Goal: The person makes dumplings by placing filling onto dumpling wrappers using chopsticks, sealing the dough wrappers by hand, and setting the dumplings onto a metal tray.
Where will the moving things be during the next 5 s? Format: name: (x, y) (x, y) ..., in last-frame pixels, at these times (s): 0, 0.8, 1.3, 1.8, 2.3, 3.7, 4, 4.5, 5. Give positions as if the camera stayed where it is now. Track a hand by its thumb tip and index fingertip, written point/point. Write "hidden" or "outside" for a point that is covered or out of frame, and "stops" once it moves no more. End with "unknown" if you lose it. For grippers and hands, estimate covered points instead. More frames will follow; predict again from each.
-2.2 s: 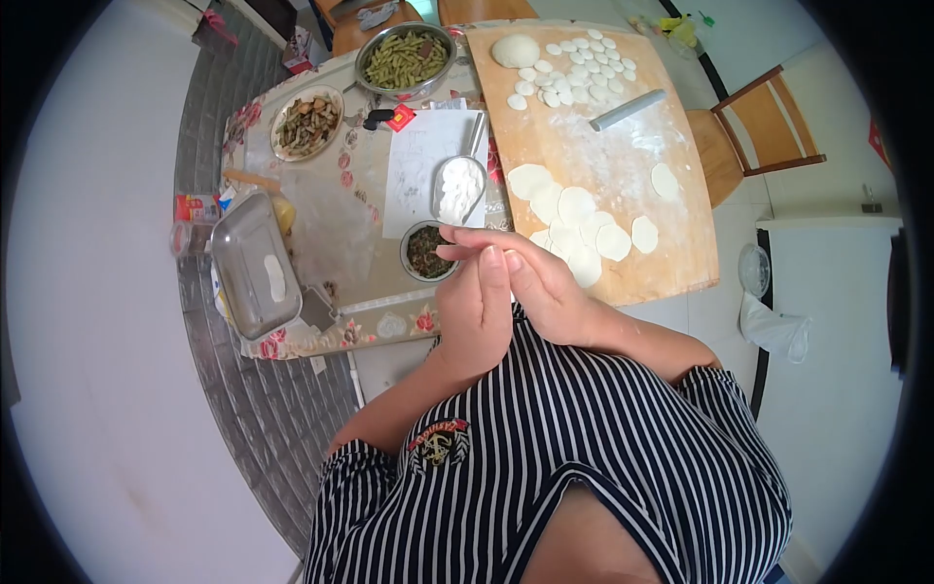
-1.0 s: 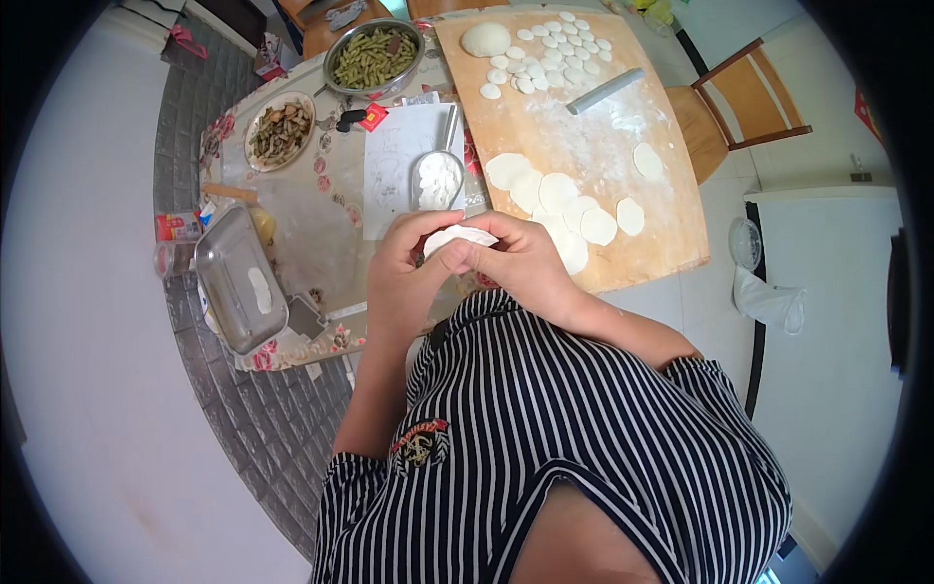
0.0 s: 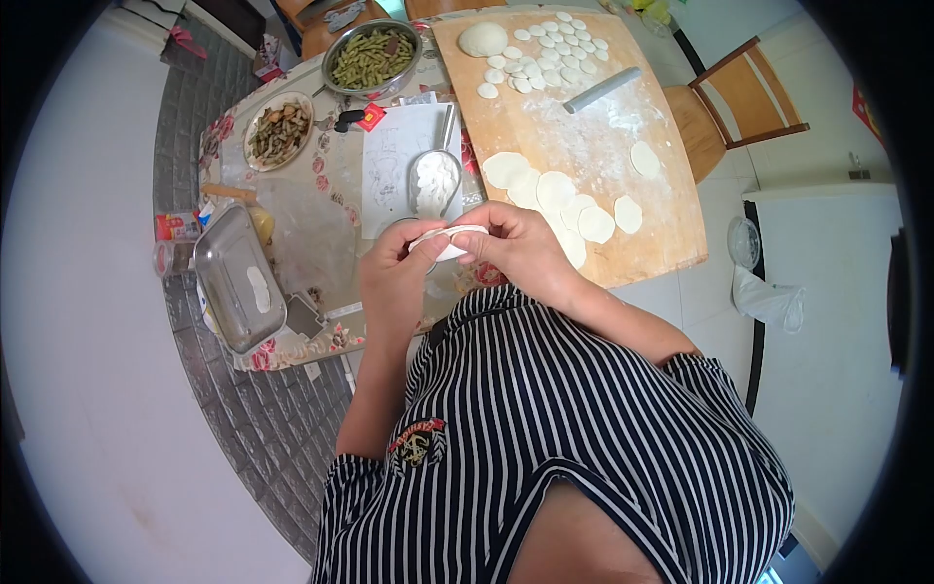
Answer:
white folded dumpling: (447, 239) (450, 229) (450, 234) (451, 233) (442, 231) (442, 242) (436, 239) (429, 242) (233, 262)
left hand: (439, 236)/(438, 225) (436, 241)/(434, 228) (432, 235)/(433, 226) (449, 247)/(447, 233) (414, 243)/(421, 231) (427, 240)/(429, 234) (402, 230)/(415, 229) (390, 234)/(407, 226) (225, 275)/(229, 264)
right hand: (459, 240)/(456, 235) (461, 239)/(458, 235) (462, 233)/(457, 229) (463, 232)/(461, 228) (477, 219)/(468, 219) (447, 257)/(451, 259) (455, 250)/(455, 255) (462, 236)/(456, 240) (485, 243)/(481, 243)

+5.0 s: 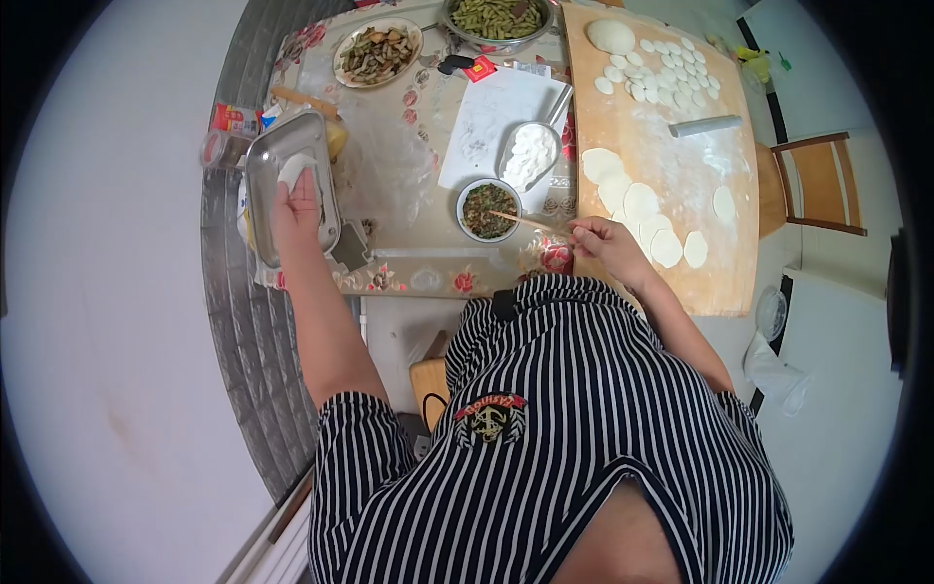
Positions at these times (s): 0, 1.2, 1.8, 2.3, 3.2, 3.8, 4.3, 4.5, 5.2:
white folded dumpling: (293, 169) (310, 172) stops
pair of wooden chopsticks: (537, 225) (546, 227) (546, 227) (546, 227) (543, 221) (543, 219) (544, 237) (540, 250) (553, 222)
left hand: (282, 180)/(289, 170) (449, 281)/(456, 278) (478, 293)/(481, 282) (483, 291)/(482, 285) (476, 249)/(476, 233) (482, 256)/(481, 252) (501, 250)/(505, 247) (506, 264)/(510, 265) (304, 167)/(299, 180)
right hand: (577, 230)/(570, 228) (553, 284)/(555, 283) (540, 289)/(545, 290) (539, 294)/(540, 292) (568, 227)/(570, 220) (549, 238)/(560, 204) (544, 255)/(547, 231) (557, 260)/(545, 240) (541, 241)/(544, 233)

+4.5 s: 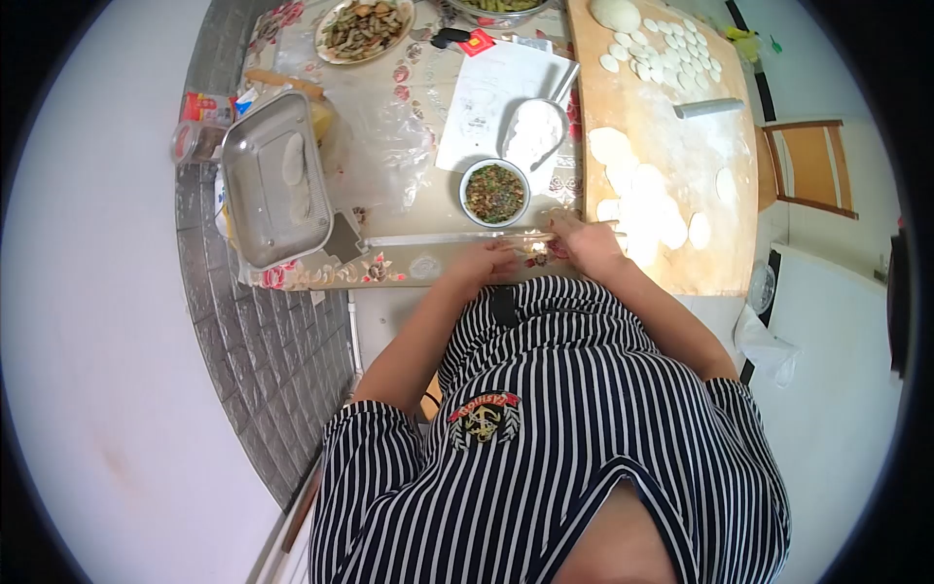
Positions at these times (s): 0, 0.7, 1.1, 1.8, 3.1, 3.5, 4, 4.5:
white folded dumpling: (293, 158) (297, 156) (282, 141) (287, 129) stops
white folded dumpling: (299, 200) (299, 200) (299, 200) (300, 196) hidden (292, 153) stops
pair of wooden chopsticks: (546, 234) (566, 207) (556, 211) (542, 210) (542, 198) (720, 199) (791, 298) (723, 220)
round dough dumpling wrapper: (607, 145) (607, 145) (607, 145) (607, 145) (607, 145) (607, 145) (601, 144) (555, 130)
left hand: (513, 249)/(516, 250) (287, 154)/(282, 168) (276, 135)/(272, 140) (294, 171)/(282, 166) (308, 136)/(302, 125) (579, 169)/(577, 165) (609, 131)/(600, 117) (556, 124)/(545, 120)
right hand: (567, 245)/(554, 224) (558, 229)/(560, 220) (544, 230)/(549, 221) (530, 223)/(533, 218) (544, 216)/(546, 194) (726, 209)/(736, 172) (803, 293)/(796, 272) (756, 197)/(720, 200)

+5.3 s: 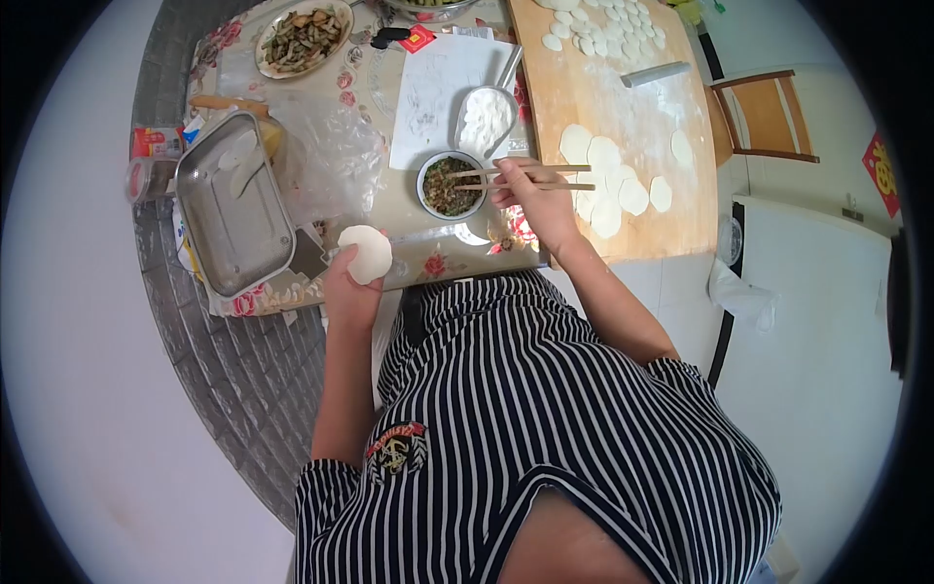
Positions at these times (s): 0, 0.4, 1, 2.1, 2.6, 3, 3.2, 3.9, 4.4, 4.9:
round dough dumpling wrapper: (365, 253) (376, 245) (376, 252) (388, 224) (377, 243) (378, 243) (379, 240) (437, 197) stops
left hand: (354, 249)/(364, 231) (364, 240)/(372, 221) (368, 248)/(371, 229) (380, 219)/(382, 206) (370, 240)/(373, 225) (370, 241)/(372, 226) (371, 237)/(375, 220) (406, 187)/(434, 170) (407, 191)/(426, 176) (408, 193)/(429, 177)
right hand: (502, 166)/(494, 171) (508, 158)/(496, 163) (510, 153)/(496, 162) (530, 144)/(510, 158) (518, 146)/(500, 159) (509, 153)/(492, 167) (517, 150)/(500, 165) (544, 145)/(519, 159) (532, 157)/(509, 168) (536, 149)/(511, 162)

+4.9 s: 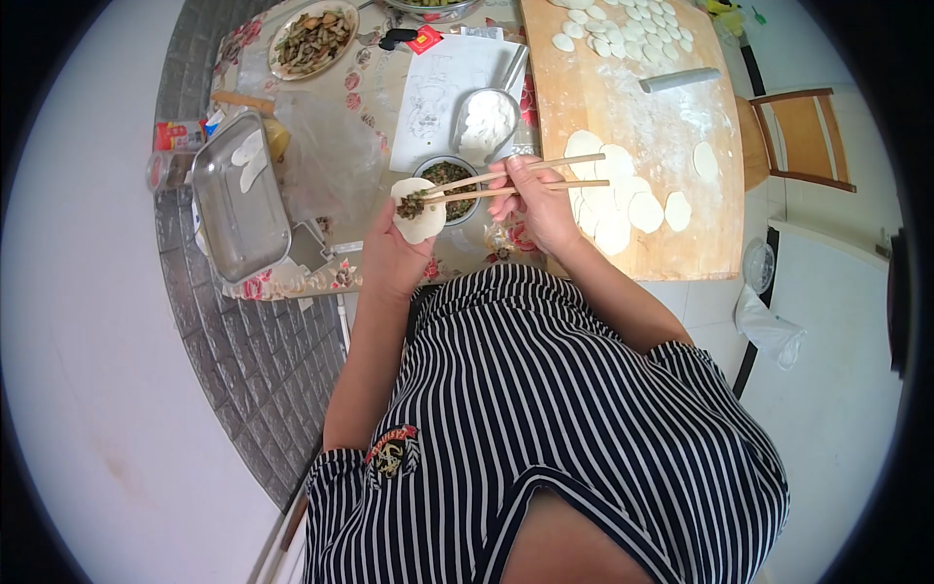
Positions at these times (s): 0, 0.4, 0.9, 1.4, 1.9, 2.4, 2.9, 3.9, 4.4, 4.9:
pair of wooden chopsticks: (514, 181) (510, 183) (499, 186) (523, 176) (518, 189) (541, 178) (521, 177) (546, 175) stops
round dough dumpling wrapper: (417, 209) (415, 211) (418, 217) (390, 223) (383, 227) (383, 226) (384, 224) (435, 241) (463, 301) (516, 289)
left hand: (390, 199)/(412, 183) (385, 201)/(406, 186) (388, 206)/(412, 190) (364, 217)/(381, 202) (357, 224)/(372, 208) unknown
right hand: (515, 158)/(491, 170) (514, 157)/(489, 171) (505, 158)/(482, 176) (533, 153)/(512, 162) (525, 172)/(512, 180) (534, 159)/(522, 168) (490, 170)/(490, 172) (460, 259)/(445, 239) (495, 318)/(501, 297) (532, 386)/(449, 179)

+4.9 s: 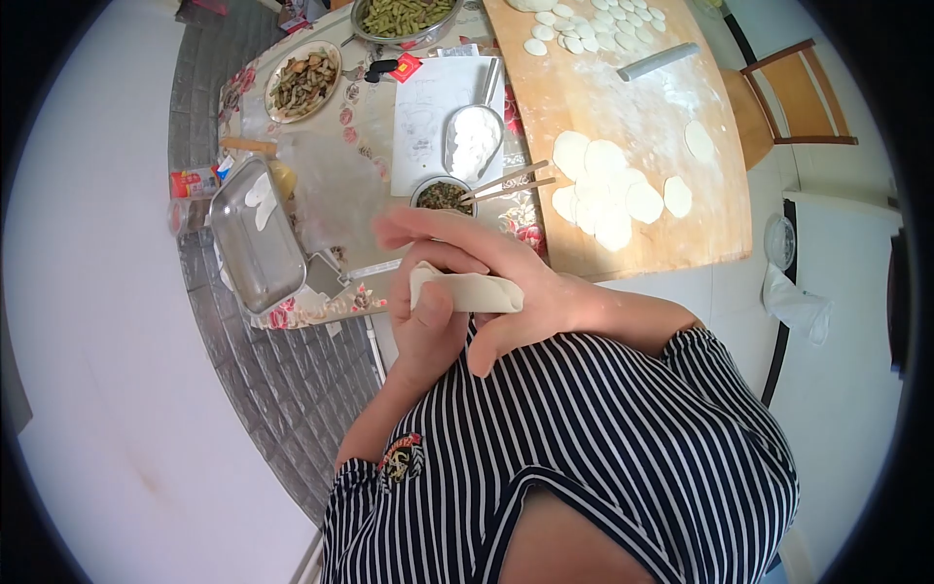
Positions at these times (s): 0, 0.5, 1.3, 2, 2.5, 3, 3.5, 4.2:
round dough dumpling wrapper: (467, 292) hidden hidden (450, 232) (438, 225) (446, 216) (441, 221) (448, 229)
left hand: (422, 297)/(470, 263) (419, 250)/(463, 238) (449, 252)/(448, 237) (423, 218)/(435, 191) (431, 230)/(425, 208) (431, 231)/(427, 216) (438, 230)/(433, 215) (435, 236)/(434, 229)
right hand: (485, 378)/(401, 204) (460, 253)/(412, 218) (457, 253)/(411, 223) (440, 244)/(428, 234) (447, 233)/(437, 217) (461, 215)/(455, 211) (460, 221)/(451, 218) (453, 232)/(447, 224)

